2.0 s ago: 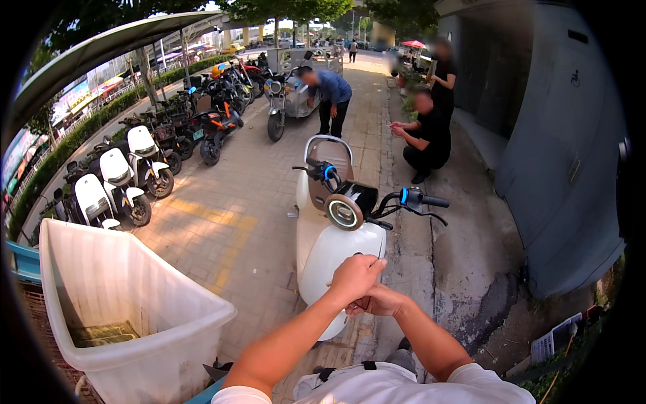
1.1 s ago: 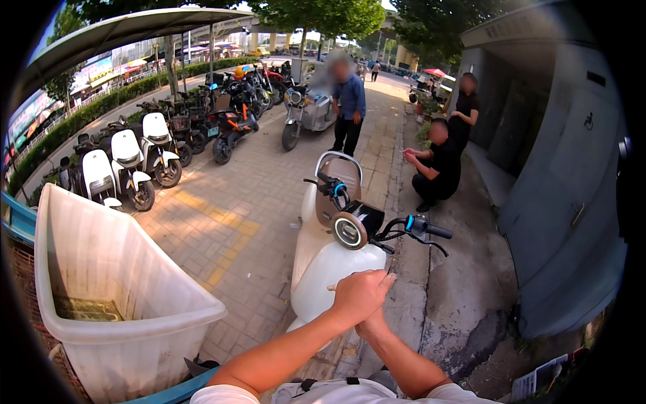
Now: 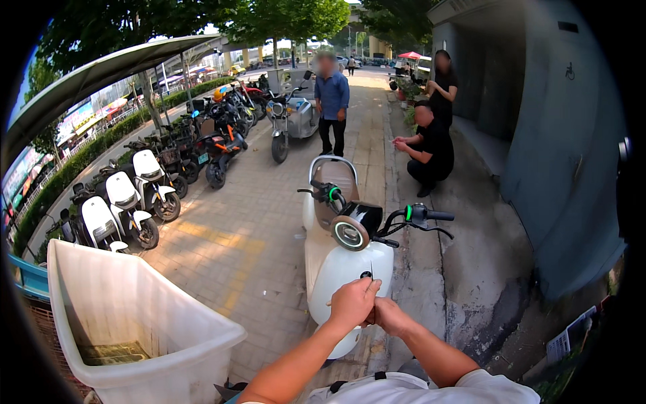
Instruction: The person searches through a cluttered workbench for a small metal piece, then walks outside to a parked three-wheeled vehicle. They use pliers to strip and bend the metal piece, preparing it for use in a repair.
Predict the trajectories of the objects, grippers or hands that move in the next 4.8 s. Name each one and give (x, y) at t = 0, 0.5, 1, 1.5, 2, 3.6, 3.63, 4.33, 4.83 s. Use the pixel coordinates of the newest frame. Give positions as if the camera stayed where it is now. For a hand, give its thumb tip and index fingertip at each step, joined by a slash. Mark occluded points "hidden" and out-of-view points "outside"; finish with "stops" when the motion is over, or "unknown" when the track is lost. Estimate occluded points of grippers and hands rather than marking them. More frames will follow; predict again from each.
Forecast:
bent dark metal wire with hooked end: (371, 285) (366, 288) (366, 299) (365, 292) (358, 294) (381, 306) (381, 306) (364, 316) (371, 345)
left hand: (379, 283)/(368, 293) (371, 282)/(367, 288) (371, 292)/(366, 298) (370, 286)/(366, 295) (361, 291)/(363, 300) (342, 319)/(371, 341) (342, 320)/(372, 341) (367, 353)/(364, 344) (395, 362)/(378, 362)
right hand: (367, 299)/(359, 313) (350, 324)/(351, 319) (348, 330)/(350, 335) (352, 320)/(366, 325) (357, 315)/(364, 325) (393, 282)/(381, 286) (392, 282)/(380, 287) (366, 320)/(353, 317) (398, 384)/(349, 363)

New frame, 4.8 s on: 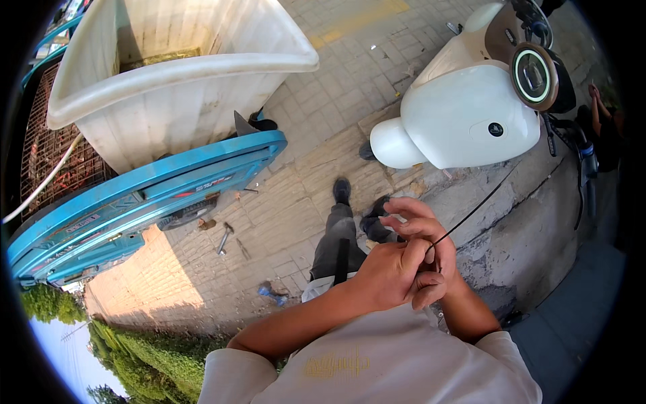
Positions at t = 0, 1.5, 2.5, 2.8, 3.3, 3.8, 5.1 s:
bent dark metal wire with hooked end: (449, 232) (298, 230) (332, 189) (325, 188) (325, 189) (325, 189) (330, 181)
pliers with black taped handles: hidden (242, 249) (242, 249) (242, 249) (243, 253) (291, 200) (343, 202)
left hand: (435, 276)/(425, 252) (281, 240)/(295, 255) (288, 208)/(290, 207) (248, 245)/(240, 245) (249, 252)/(248, 256) (291, 214)/(293, 213) (331, 182)/(333, 180)
right hand: (408, 313)/(404, 224) (298, 231)/(295, 234) (332, 191)/(336, 189) (322, 187)/(325, 186) (298, 216)/(299, 214) (289, 204)/(292, 206) (348, 211)/(353, 208)

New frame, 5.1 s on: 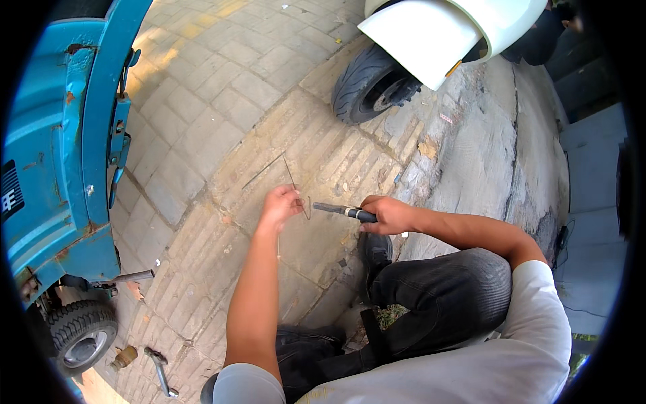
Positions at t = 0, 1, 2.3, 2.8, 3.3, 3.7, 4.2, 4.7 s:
bent dark metal wire with hooked end: (296, 189) (262, 177) (276, 162) (303, 166) (277, 151) (257, 155) (267, 168) (274, 168)
pliers with black taped handles: (350, 212) (322, 200) (337, 191) (346, 202) (324, 195) (331, 191) (321, 192) (325, 208)
left hand: (297, 192)/(298, 189) (265, 173)/(270, 166) (300, 186)/(289, 156) (313, 189)/(302, 165) (275, 150)/(291, 152) (257, 152)/(274, 154) (266, 163)/(281, 162) (278, 163)/(294, 166)
right hand: (365, 230)/(368, 219) (344, 216)/(346, 198) (340, 207)/(346, 174) (342, 220)/(345, 189) (344, 208)/(345, 179) (355, 203)/(344, 190) (358, 207)/(325, 190) (353, 215)/(320, 203)

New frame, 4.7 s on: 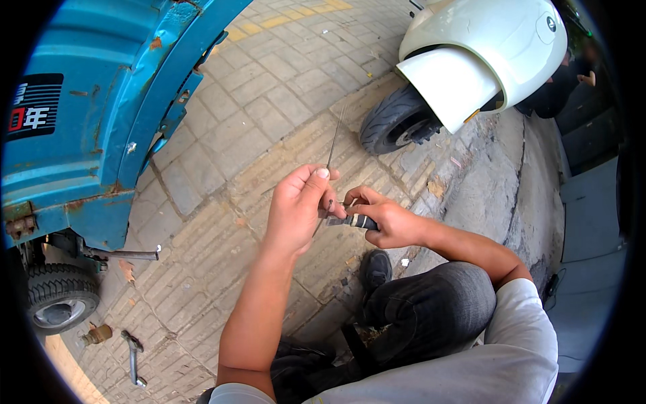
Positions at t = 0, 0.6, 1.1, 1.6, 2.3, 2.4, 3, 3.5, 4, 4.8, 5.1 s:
bent dark metal wire with hooked end: (327, 172) (320, 175) (324, 179) (309, 187) (317, 194) (318, 194) (323, 196) (326, 197) (333, 192) (326, 175) (333, 173)
pliers with black taped handles: (353, 219) (344, 225) (348, 230) (343, 234) (344, 232) (344, 232) (347, 235) (346, 236) (348, 234) (355, 199) (359, 200)
left hand: (326, 170)/(337, 176) (319, 171)/(328, 176) (324, 176)/(331, 179) (327, 187)/(326, 184) (334, 211)/(343, 190) (333, 211)/(342, 192) (326, 209)/(348, 197) (321, 192)/(353, 198) (321, 189)/(346, 186) (311, 195)/(316, 190) (319, 190)/(322, 187)
right hand: (373, 231)/(346, 216) (360, 247)/(339, 229) (352, 256)/(343, 245) (357, 262)/(342, 248) (361, 262)/(345, 243) (361, 262)/(345, 243) (364, 262)/(349, 247) (361, 259)/(351, 247) (359, 251)/(358, 243) (355, 220)/(363, 215) (359, 219)/(368, 215)

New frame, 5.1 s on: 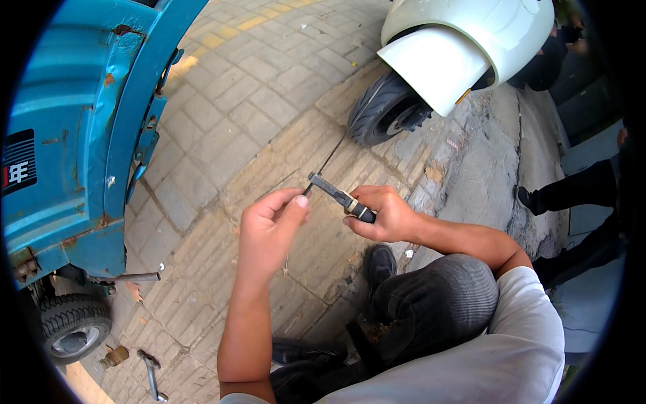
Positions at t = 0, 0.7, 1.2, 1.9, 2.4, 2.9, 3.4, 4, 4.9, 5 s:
bent dark metal wire with hooked end: (316, 178) (327, 172) (337, 177) (352, 177) (338, 165) (289, 154) (344, 158) (337, 170) (270, 194) (269, 192)
pliers with black taped handles: (347, 202) (353, 193) (354, 198) (359, 202) (354, 197) (342, 190) (344, 201) (344, 201) (323, 208) (324, 209)
left hand: (302, 198)/(306, 193) (312, 201)/(310, 190) (318, 209)/(312, 193) (321, 214)/(317, 197) (312, 203)/(314, 196) (277, 189)/(290, 179) (319, 207)/(330, 199) (327, 195)/(332, 194) (268, 209)/(273, 208) (267, 204)/(272, 204)
right hand: (350, 221)/(360, 216) (353, 219)/(346, 198) (356, 219)/(346, 199) (353, 219)/(357, 204) (353, 214)/(361, 202) (353, 218)/(351, 213) (347, 147)/(333, 156) (331, 158)/(328, 172) (328, 228)/(334, 225) (328, 229)/(334, 228)

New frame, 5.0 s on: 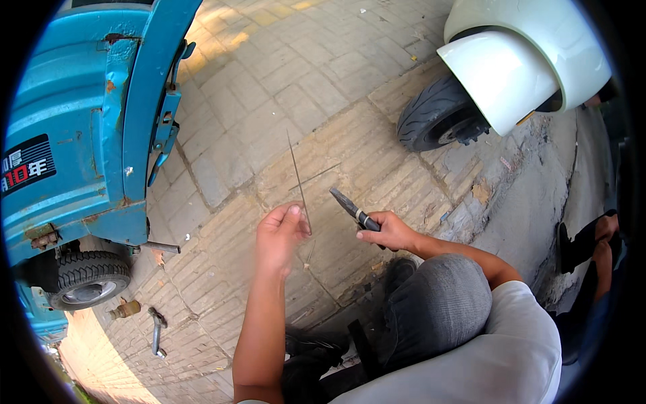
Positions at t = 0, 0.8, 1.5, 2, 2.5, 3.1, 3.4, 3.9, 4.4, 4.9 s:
bent dark metal wire with hooked end: (301, 190) (338, 207) (351, 205) (338, 210) (332, 207) (333, 203) (331, 202) (334, 201) (338, 213) (343, 204)
pliers with black taped handles: (358, 214) (358, 247) (376, 246) (377, 247) (371, 247) (372, 241) (369, 242) (368, 243) (368, 254) (367, 247)
left hand: (296, 203)/(302, 202) (326, 205)/(333, 210) (340, 216)/(341, 205) (338, 218)/(338, 211) (331, 214)/(332, 207) (326, 215)/(328, 205) (324, 213)/(324, 204) (331, 219)/(324, 205) (345, 243)/(334, 223) (340, 230)/(331, 223)
right hand: (358, 235)/(365, 234) (362, 270)/(365, 261) (375, 268)/(363, 265) (383, 264)/(364, 270) (382, 270)/(365, 275) (386, 268)/(383, 275) (386, 269)/(382, 275) (377, 269)/(374, 269) (378, 287)/(368, 282) (368, 275)/(363, 270)

